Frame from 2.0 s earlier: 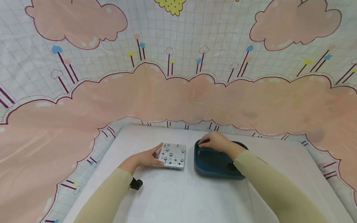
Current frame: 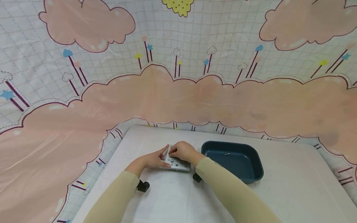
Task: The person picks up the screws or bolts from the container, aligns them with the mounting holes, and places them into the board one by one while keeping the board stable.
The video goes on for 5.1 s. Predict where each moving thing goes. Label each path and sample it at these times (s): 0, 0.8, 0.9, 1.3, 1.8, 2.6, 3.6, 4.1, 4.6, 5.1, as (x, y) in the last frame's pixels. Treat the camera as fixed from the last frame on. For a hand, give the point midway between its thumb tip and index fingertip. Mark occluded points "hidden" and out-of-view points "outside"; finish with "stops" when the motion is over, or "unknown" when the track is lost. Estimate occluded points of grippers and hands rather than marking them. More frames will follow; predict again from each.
small silver screw: (227, 154) (227, 154) (227, 154) (227, 154) (227, 154) hidden hidden hidden hidden (216, 152)
right hand: (166, 156) (174, 148) (179, 147) (208, 146) (222, 152) (225, 155) (217, 159) (214, 160) (213, 160) (212, 155)

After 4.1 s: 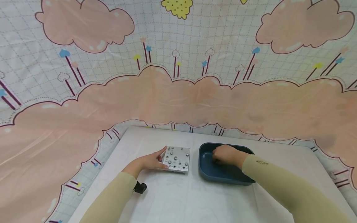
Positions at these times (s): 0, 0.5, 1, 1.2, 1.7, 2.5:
small silver screw: hidden hidden (214, 153) (212, 154) (199, 152) (180, 161)
right hand: (212, 162) (211, 161) (210, 156) (208, 155) (194, 153) (175, 161)

